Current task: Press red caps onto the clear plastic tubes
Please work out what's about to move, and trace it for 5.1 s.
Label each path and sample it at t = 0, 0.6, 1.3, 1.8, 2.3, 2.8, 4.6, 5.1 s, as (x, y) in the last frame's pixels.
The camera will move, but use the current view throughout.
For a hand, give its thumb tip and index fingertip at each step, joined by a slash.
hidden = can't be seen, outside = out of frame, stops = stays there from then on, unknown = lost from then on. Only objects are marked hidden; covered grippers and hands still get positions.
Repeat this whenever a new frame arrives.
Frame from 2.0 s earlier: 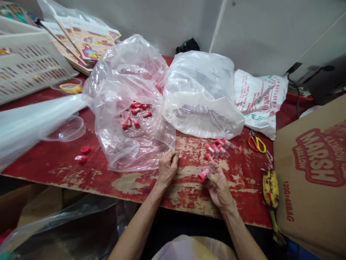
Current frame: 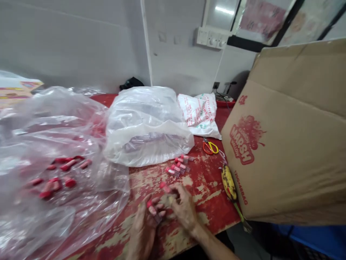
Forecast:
clear tube with red cap: (154, 212) (143, 219) (149, 204) (147, 206) (145, 208) (143, 210) outside hidden
bunch of red-capped clear tubes: (169, 191) (168, 174) (164, 190) (153, 197) (150, 202) (147, 209) outside hidden
left hand: (151, 202)/(153, 196) (154, 208)/(148, 201) (149, 205)/(145, 195) (154, 201)/(147, 194) (152, 206)/(151, 192) (143, 203)/(144, 196) outside outside
right hand: (173, 199)/(168, 193) (170, 175)/(169, 170) (168, 199)/(166, 189) (176, 186)/(173, 183) (179, 179)/(179, 176) (177, 178)/(176, 167) outside outside

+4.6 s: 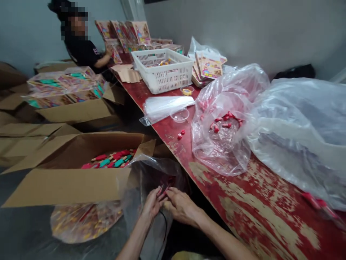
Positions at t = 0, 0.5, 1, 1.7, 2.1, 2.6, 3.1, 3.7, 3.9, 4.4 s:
bunch of red-capped clear tubes: (315, 202) (315, 202) (315, 202) (306, 200) (295, 203) (280, 206) (268, 202) (260, 193) (263, 197) (269, 207)
clear tube with red cap: (328, 209) (328, 209) (328, 209) (328, 209) (328, 209) (328, 209) (316, 201) hidden hidden hidden
left hand: (163, 186)/(161, 188) (221, 186)/(224, 181) (245, 189)/(253, 181) (244, 186)/(250, 183) (259, 200)/(268, 196) (274, 208)/(279, 202) (270, 207)/(269, 200) (262, 200)/(260, 190) (262, 202)/(259, 193) (262, 211)/(270, 205)
right hand: (166, 203)/(162, 198) outside unknown

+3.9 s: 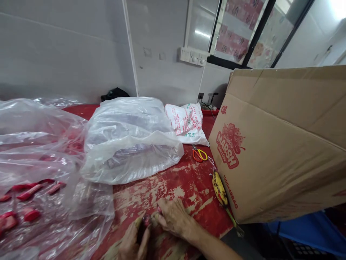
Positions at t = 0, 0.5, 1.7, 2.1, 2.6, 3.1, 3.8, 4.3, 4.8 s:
bunch of red-capped clear tubes: (145, 222) (142, 236) hidden hidden hidden hidden hidden hidden hidden
red cap with pink tip: hidden hidden hidden hidden (68, 243) (72, 240) (84, 237) (126, 238) (139, 238)
clear plastic tube: hidden hidden hidden hidden hidden hidden (132, 207) (158, 210) (154, 222)
left hand: (146, 230)/(143, 220) (142, 250)/(145, 230) outside (37, 215)/(34, 212) (70, 239)/(72, 240) (69, 249)/(74, 234) (80, 247)/(76, 239) (123, 248)/(119, 242) (137, 246)/(134, 239)
right hand: (158, 216)/(159, 211) (149, 243)/(142, 231) (136, 246)/(134, 241) (134, 250)/(126, 251) (131, 196)/(129, 196) (104, 173)/(109, 168) (136, 205)/(136, 196) (161, 209)/(160, 203) (157, 222)/(155, 214)

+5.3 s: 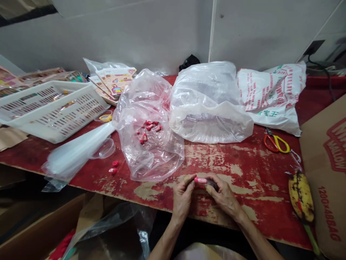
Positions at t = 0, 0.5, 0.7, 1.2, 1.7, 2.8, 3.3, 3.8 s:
red cap with pink tip: (200, 180) (203, 178) (201, 178) hidden hidden (209, 176) stops
clear plastic tube: (208, 182) (209, 181) (208, 180) hidden hidden hidden (214, 173) (212, 176)
left hand: (196, 182)/(197, 176) (199, 184)/(201, 174) (197, 180)/(198, 173) (187, 177)/(188, 170) unknown
right hand: (207, 185)/(204, 181) (206, 180)/(205, 179) (206, 177)/(207, 177) (209, 177)/(212, 180) (210, 175)/(212, 177) (212, 179)/(206, 169) (215, 174)/(219, 165) (212, 179)/(208, 169)

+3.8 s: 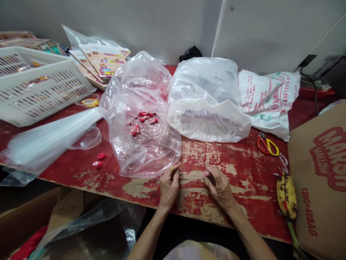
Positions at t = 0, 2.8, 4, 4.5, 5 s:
red cap with pink tip: (206, 174) hidden (199, 178) (200, 178) (204, 179)

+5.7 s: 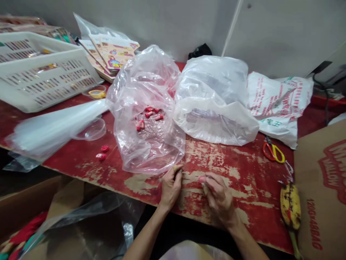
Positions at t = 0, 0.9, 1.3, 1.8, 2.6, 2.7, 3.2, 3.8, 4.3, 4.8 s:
red cap with pink tip: (202, 179) (208, 174) (205, 177) (200, 178) (199, 177) (201, 176) (202, 176) (199, 179) (201, 181) (202, 182)
clear plastic tube: (206, 180) (214, 170) (209, 174) (202, 181) (201, 180) (204, 178) (206, 172) (204, 180) (205, 178) (208, 179)
right hand: (204, 185)/(199, 178) (216, 174)/(217, 162) (211, 175)/(212, 165) (200, 182)/(197, 173) (201, 180)/(198, 172) (201, 180)/(199, 171) (209, 176)/(212, 165) (202, 185)/(202, 176) (206, 179)/(208, 170) (212, 180)/(213, 171)

